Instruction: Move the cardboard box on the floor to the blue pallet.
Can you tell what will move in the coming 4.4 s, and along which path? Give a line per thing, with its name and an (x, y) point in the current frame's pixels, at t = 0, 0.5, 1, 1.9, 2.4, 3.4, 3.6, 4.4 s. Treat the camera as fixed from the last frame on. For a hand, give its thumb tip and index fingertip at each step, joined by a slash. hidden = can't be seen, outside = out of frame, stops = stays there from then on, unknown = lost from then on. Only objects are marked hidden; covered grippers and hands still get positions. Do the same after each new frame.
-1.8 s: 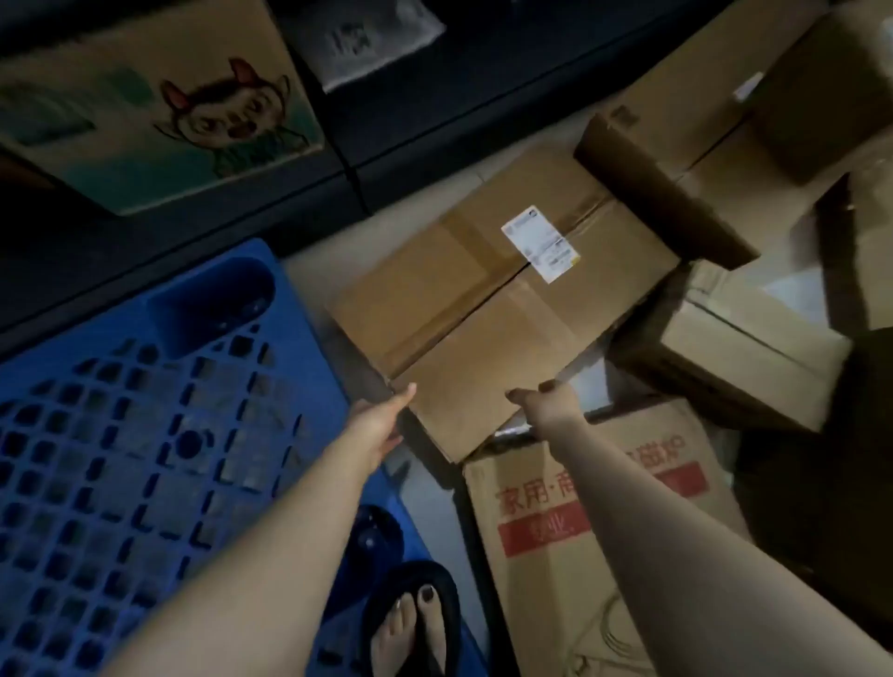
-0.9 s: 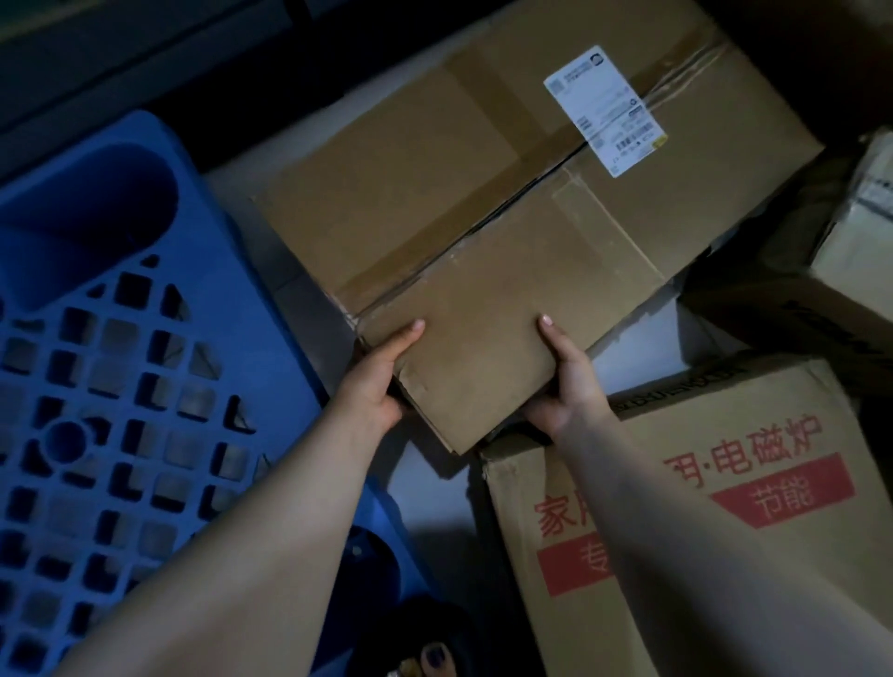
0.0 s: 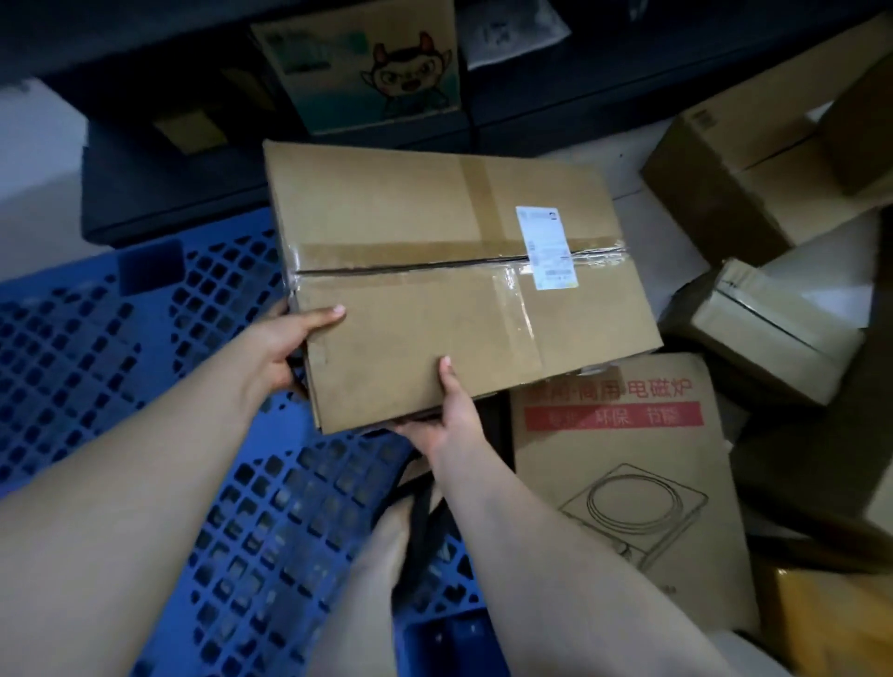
large taped cardboard box with white label: (460, 276) (382, 349) (384, 353) (331, 251) (317, 249) (285, 227) stops
induction cooker box with red print: (635, 496) (635, 496) (635, 496) (635, 496) (635, 496) (635, 496) (635, 496) (585, 450)
left hand: (348, 311)/(324, 297) (176, 416)/(154, 407) (248, 426)/(201, 426) (208, 336)/(146, 310) (220, 300)/(189, 296) unknown
right hand: (430, 350)/(412, 367) (278, 459)/(290, 467) (450, 383)/(504, 394) (379, 258)/(414, 250) (338, 286)/(343, 299) unknown

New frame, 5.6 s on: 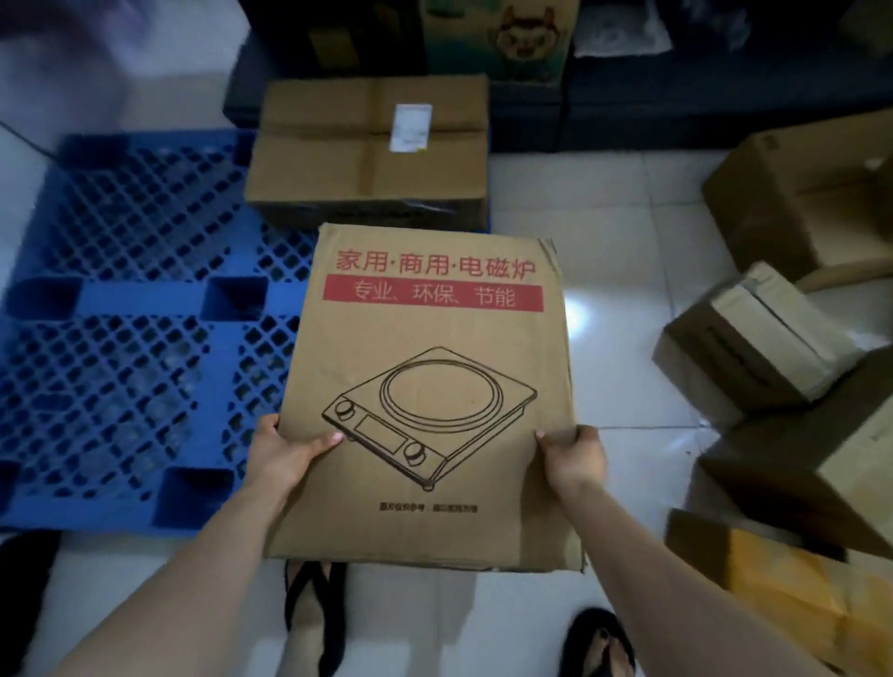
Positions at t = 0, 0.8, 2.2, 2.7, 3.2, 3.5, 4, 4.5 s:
induction cooker box with red print: (430, 398) (317, 332) stops
small orange-taped box: (781, 593) (781, 593) (781, 593) (781, 593) (803, 601) (807, 629) (647, 369) (455, 267)
left hand: (344, 435)/(292, 419) (214, 348)/(202, 345) (701, 528)/(674, 483) (892, 671)/(851, 585) (780, 599)/(755, 539) (799, 661)/(759, 581) (713, 417)/(654, 364) (499, 323)/(478, 301)
right hand: (539, 428)/(562, 434) (368, 357)/(373, 360) outside outside (842, 595)/(787, 618) (863, 642)/(813, 645) (745, 360)/(705, 397) (497, 248)/(498, 257)

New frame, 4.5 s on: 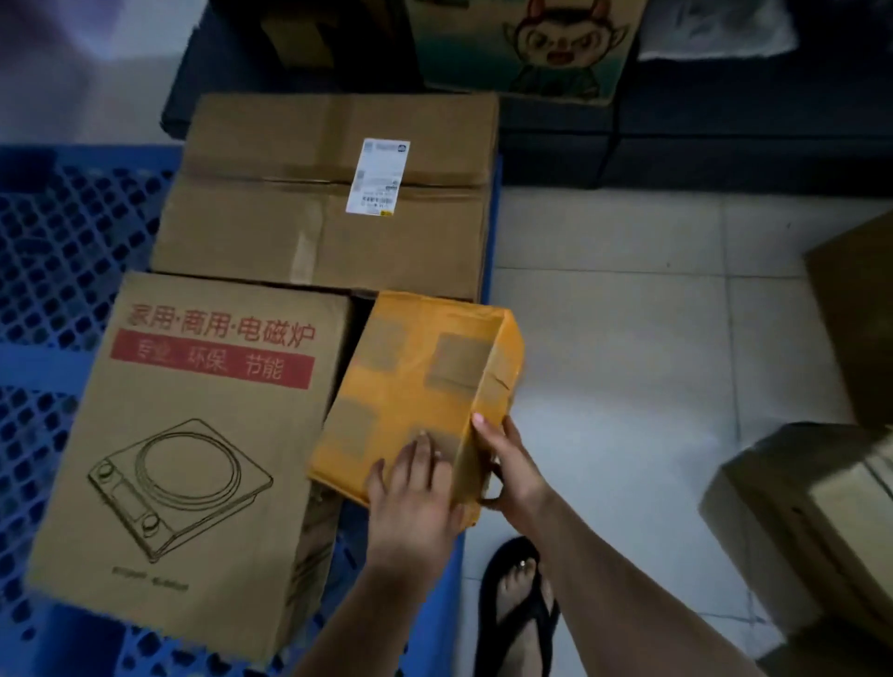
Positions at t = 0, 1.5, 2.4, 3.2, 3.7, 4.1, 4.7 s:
small cardboard box with black print and label: (823, 523) outside outside (351, 600) (376, 574) stops
left hand: (458, 538)/(434, 488) outside/(873, 466) outside outside outside outside outside
right hand: (468, 414)/(476, 407) outside (568, 610)/(588, 603) (406, 594)/(418, 539) outside/(576, 617) outside outside

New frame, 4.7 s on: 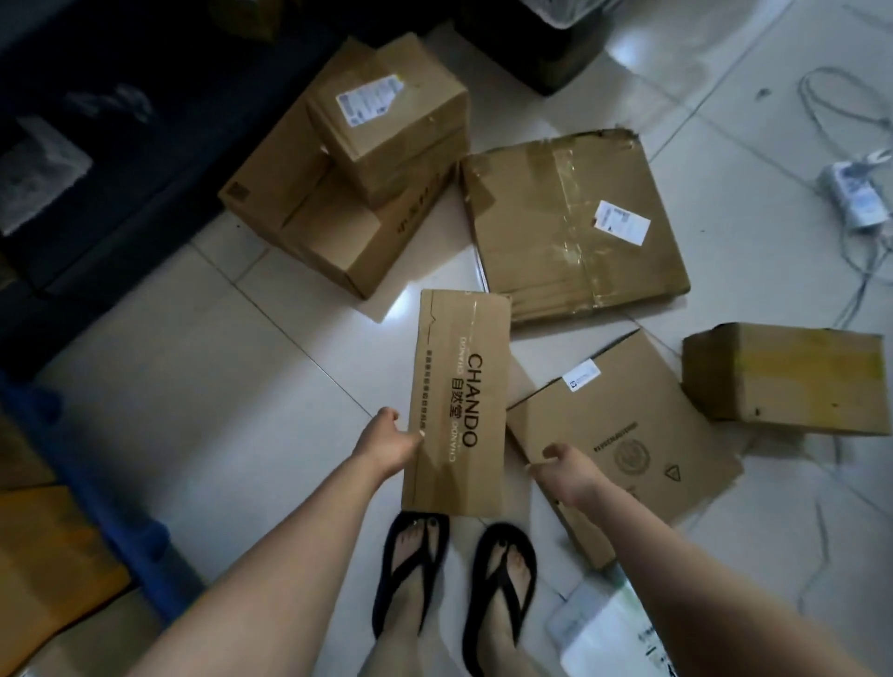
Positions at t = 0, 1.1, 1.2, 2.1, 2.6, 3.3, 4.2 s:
CHANDO cardboard box: (458, 402) (245, 442) (126, 471) outside outside outside hidden
left hand: (424, 429)/(398, 414) (252, 485)/(225, 455) (140, 476)/(125, 455) outside outside outside outside
right hand: (533, 469)/(542, 460) (237, 457)/(337, 403) (127, 474)/(257, 415) outside outside outside outside

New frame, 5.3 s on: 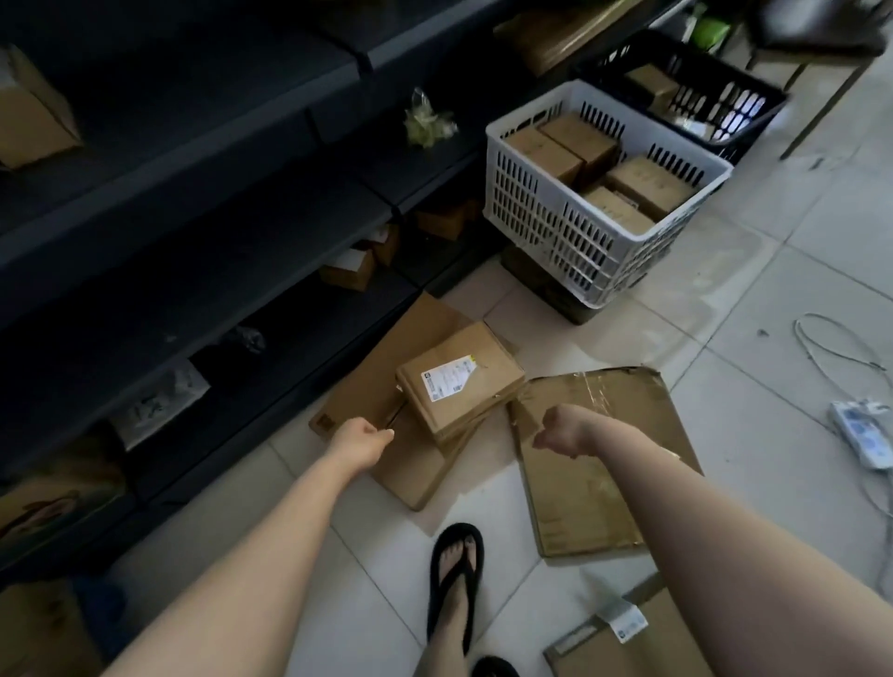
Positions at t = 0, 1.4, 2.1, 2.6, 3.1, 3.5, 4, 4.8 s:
small cardboard box with torn label: (460, 380) (583, 456) stops
large cardboard box with QR code: (398, 405) (398, 405) (398, 405) (427, 395) (421, 432) (336, 454) (49, 644) outside
left hand: (389, 429)/(380, 442) (545, 468)/(536, 448) (410, 444)/(394, 439) unknown
right hand: (535, 440)/(546, 426) (636, 483)/(642, 479) (491, 397)/(498, 389) (463, 364)/(478, 329) (465, 374)/(484, 345) (396, 380)/(416, 357) (74, 611)/(136, 558) outside

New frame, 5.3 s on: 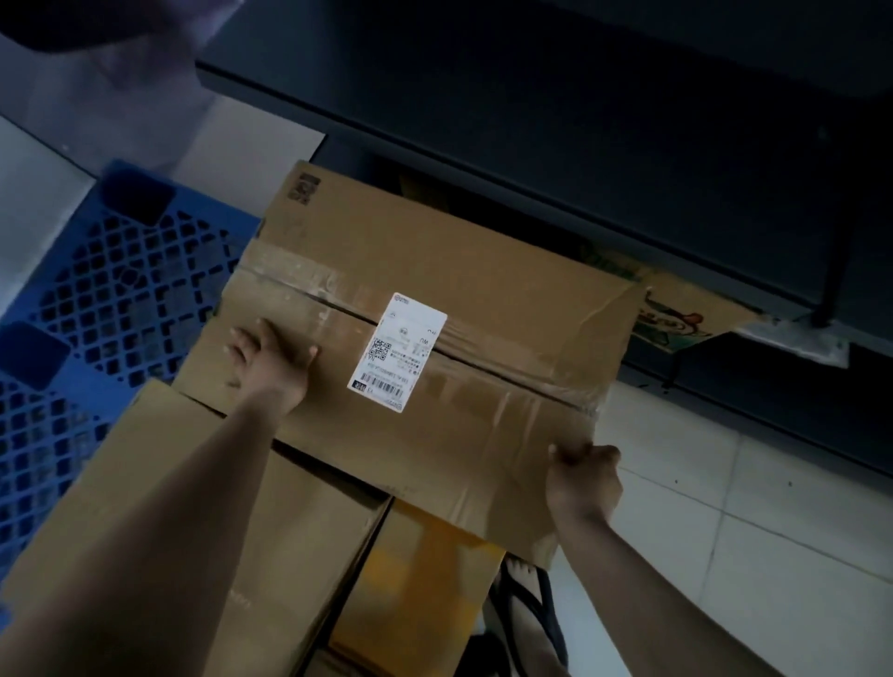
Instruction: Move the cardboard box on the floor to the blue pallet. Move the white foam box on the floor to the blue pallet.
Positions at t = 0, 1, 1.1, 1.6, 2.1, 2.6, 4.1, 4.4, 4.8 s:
large cardboard box with QR code: (405, 356) (375, 329) (377, 331) (399, 315) (399, 315) hidden hidden hidden hidden
left hand: (314, 346)/(256, 318) (420, 453)/(374, 353) (446, 461)/(404, 359) (545, 512)/(489, 426) outside unknown
right hand: (558, 447)/(584, 459) (505, 452)/(535, 448) (514, 456)/(543, 452) (696, 548)/(703, 512) unknown

